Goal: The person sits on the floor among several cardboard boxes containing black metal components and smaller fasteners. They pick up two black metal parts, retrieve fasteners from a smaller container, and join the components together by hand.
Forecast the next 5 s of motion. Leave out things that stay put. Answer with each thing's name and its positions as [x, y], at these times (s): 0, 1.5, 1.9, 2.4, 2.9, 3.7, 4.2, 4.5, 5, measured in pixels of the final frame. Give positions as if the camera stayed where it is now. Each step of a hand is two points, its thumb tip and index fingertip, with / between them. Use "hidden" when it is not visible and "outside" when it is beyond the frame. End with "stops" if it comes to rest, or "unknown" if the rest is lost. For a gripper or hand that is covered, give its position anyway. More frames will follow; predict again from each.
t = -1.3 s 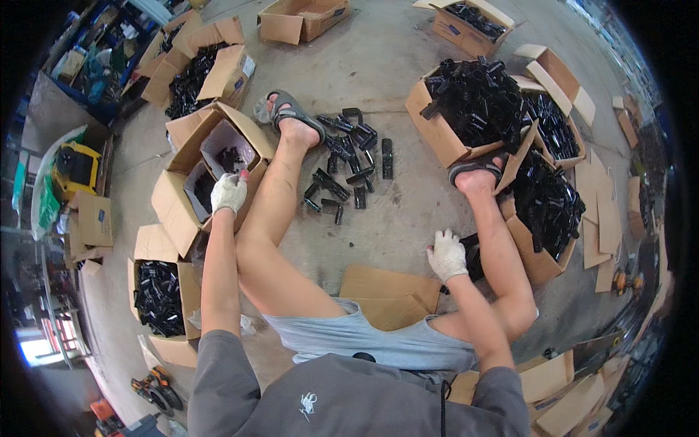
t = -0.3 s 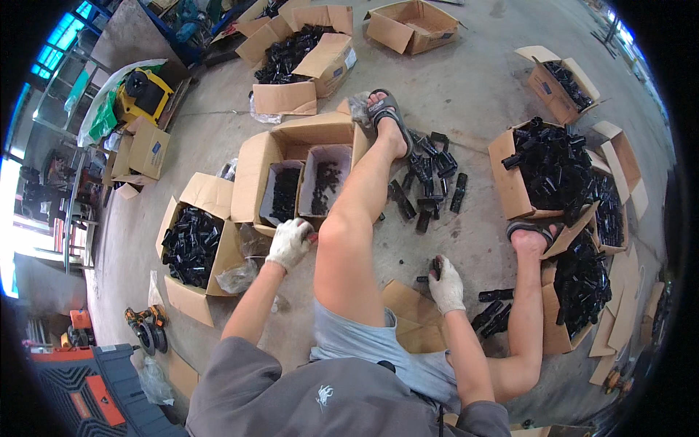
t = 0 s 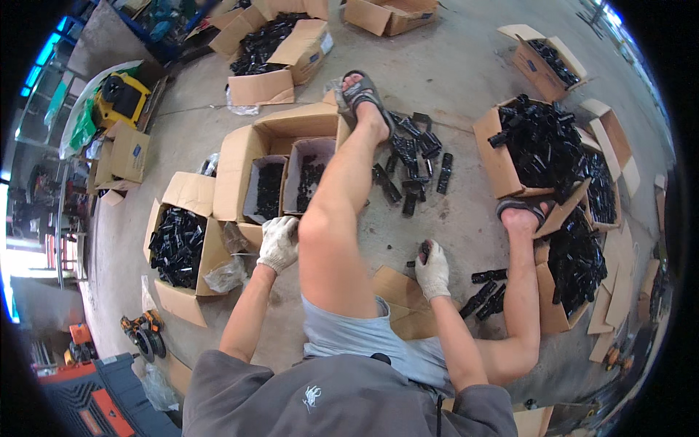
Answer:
cardboard box with two fastener trays: [284, 173] [358, 194] [363, 190] [367, 191] stops
black metal clamp parts: [424, 252] [469, 245] [461, 242] [442, 226] [443, 277] [402, 260] [430, 315] [424, 349] [405, 354]
left hand: [303, 236]/[299, 226] [427, 243]/[419, 233] [419, 250]/[413, 235] [436, 245]/[443, 220] [428, 289]/[439, 265] [403, 259]/[413, 253] [436, 333]/[443, 319] [425, 368]/[436, 352] [400, 367]/[407, 355]
right hand: [422, 256]/[430, 242] [466, 249]/[474, 241] [455, 245]/[457, 233] [442, 233]/[444, 219] [458, 288]/[447, 271] [412, 256]/[415, 238] [545, 348]/[559, 332] [548, 374]/[562, 361] [422, 393]/[423, 389]

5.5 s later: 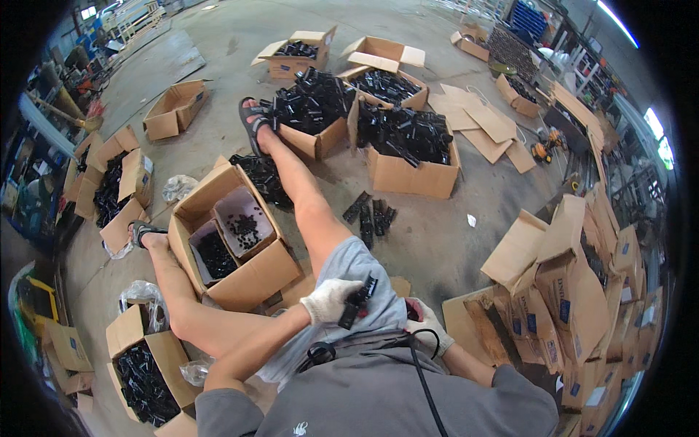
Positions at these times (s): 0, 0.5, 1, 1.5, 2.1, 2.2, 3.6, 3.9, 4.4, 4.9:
black metal clamp parts: [358, 302] [365, 303] [346, 267] [288, 241] [220, 242] [215, 243] [169, 263] [178, 250] [234, 225] [240, 227]
smartphone: hidden hidden [430, 318] [374, 217] [254, 232] [247, 230] [201, 215] [203, 225] [192, 222] [192, 222]
left hand: [360, 309]/[360, 296] [355, 307]/[360, 297] [348, 261]/[351, 257] [310, 248]/[308, 226] [234, 236]/[236, 230] [230, 234]/[233, 229] [172, 248]/[173, 249] [183, 240]/[184, 241] [229, 231]/[237, 225] [243, 238]/[247, 229]
right hand: [398, 323]/[399, 304] [394, 317]/[391, 309] [445, 306]/[441, 310] [394, 248]/[385, 222] [256, 235]/[257, 232] [253, 233]/[253, 230] [205, 215]/[205, 205] [208, 219]/[211, 211] [246, 218]/[237, 210] [253, 223]/[247, 211]

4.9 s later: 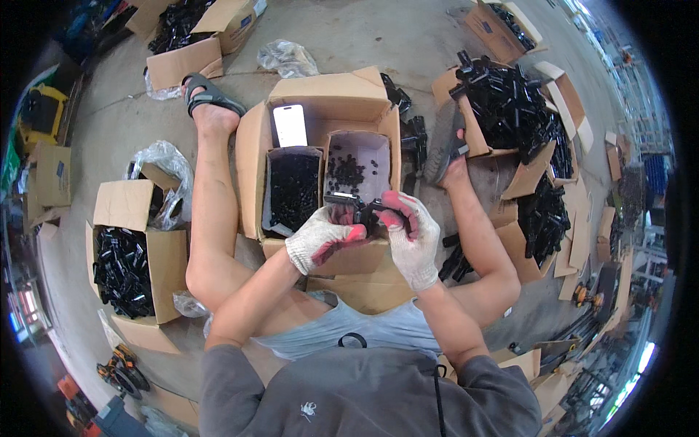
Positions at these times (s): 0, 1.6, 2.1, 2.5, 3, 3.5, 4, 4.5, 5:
black metal clamp parts: [364, 208] [313, 172] [346, 195] [351, 198] [352, 196] [357, 197] [360, 196] [356, 206] [359, 204]
left hand: [362, 230]/[366, 209] [319, 196]/[320, 170] [348, 221]/[345, 188] [355, 224]/[355, 193] [357, 222]/[353, 192] [359, 221]/[355, 196] [360, 221]/[357, 192] [355, 229]/[353, 200] [356, 229]/[355, 201]
right hand: [385, 218]/[390, 201] [341, 193]/[341, 176] [360, 206]/[366, 192] [363, 207]/[364, 193] [367, 206]/[369, 191] [370, 203]/[371, 193] [369, 206]/[372, 194] [369, 218]/[377, 202] [371, 214]/[375, 205]

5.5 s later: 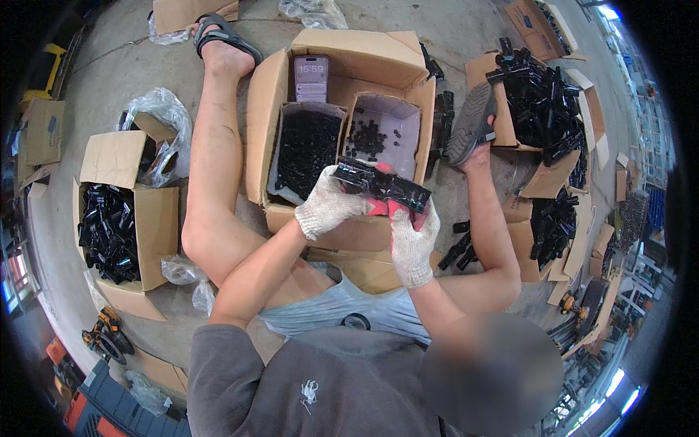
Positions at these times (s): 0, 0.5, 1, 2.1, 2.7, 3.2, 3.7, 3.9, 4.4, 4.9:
black metal clamp parts: [381, 185] [382, 180] [377, 178] [314, 125] [334, 124] [342, 127] [344, 127] [347, 129] [349, 131] [348, 137]
left hand: [375, 208]/[379, 171] [376, 205]/[379, 169] [377, 199]/[376, 168] [304, 127]/[313, 113] [325, 140]/[323, 131] [337, 146]/[328, 135] [344, 149]/[330, 135] [347, 151]/[332, 135] [349, 152]/[336, 138] [350, 154]/[336, 142]
right hand: [392, 206]/[402, 188] [397, 201]/[405, 184] [379, 192]/[386, 180] [367, 144]/[369, 137] [360, 138]/[365, 132] [354, 144]/[379, 131] [357, 145]/[384, 119] [360, 145]/[370, 129] [363, 146]/[366, 133] [361, 146]/[363, 136]

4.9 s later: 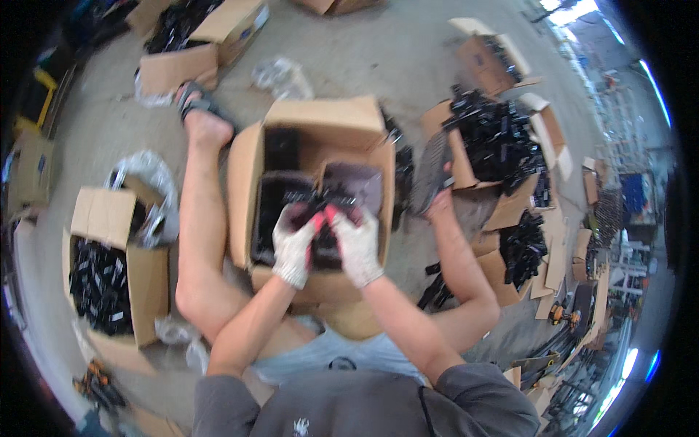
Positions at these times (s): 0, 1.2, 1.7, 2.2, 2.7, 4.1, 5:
black metal clamp parts: [320, 202] [321, 200] [328, 205] [393, 254] [403, 269] stops
left hand: [322, 217]/[309, 207] [319, 219]/[307, 206] [326, 225]/[313, 211] [391, 269]/[380, 257] [395, 270]/[391, 263] [445, 252]/[446, 229] [404, 293]/[377, 241]
right hand: [331, 210]/[333, 200] [329, 214]/[331, 208] [336, 220]/[336, 214] [393, 264]/[394, 256] [410, 273]/[406, 266] [436, 237]/[436, 223] [466, 205]/[461, 187]

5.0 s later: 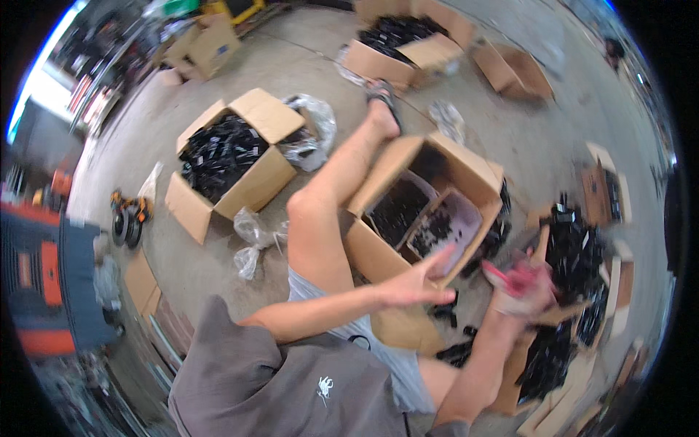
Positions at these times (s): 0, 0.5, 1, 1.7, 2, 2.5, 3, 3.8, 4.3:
black metal clamp parts: [446, 310] [446, 310] [463, 307] [458, 288] [448, 283] [452, 275] [460, 274] [456, 280] [463, 282]
left hand: [446, 294]/[447, 251] [211, 239]/[203, 224] [430, 304]/[429, 293] [444, 300]/[446, 295] [438, 295]/[439, 285] [438, 278]/[441, 274] [445, 284]/[448, 271] [442, 289]/[445, 273] [442, 290]/[447, 275]
right hand: [521, 263]/[523, 251] [435, 312]/[446, 306] [467, 320]/[472, 319] [478, 298]/[479, 297] [444, 293]/[444, 287] [450, 283]/[452, 280] [461, 286]/[461, 284] [454, 290]/[453, 289] [457, 296]/[464, 293]

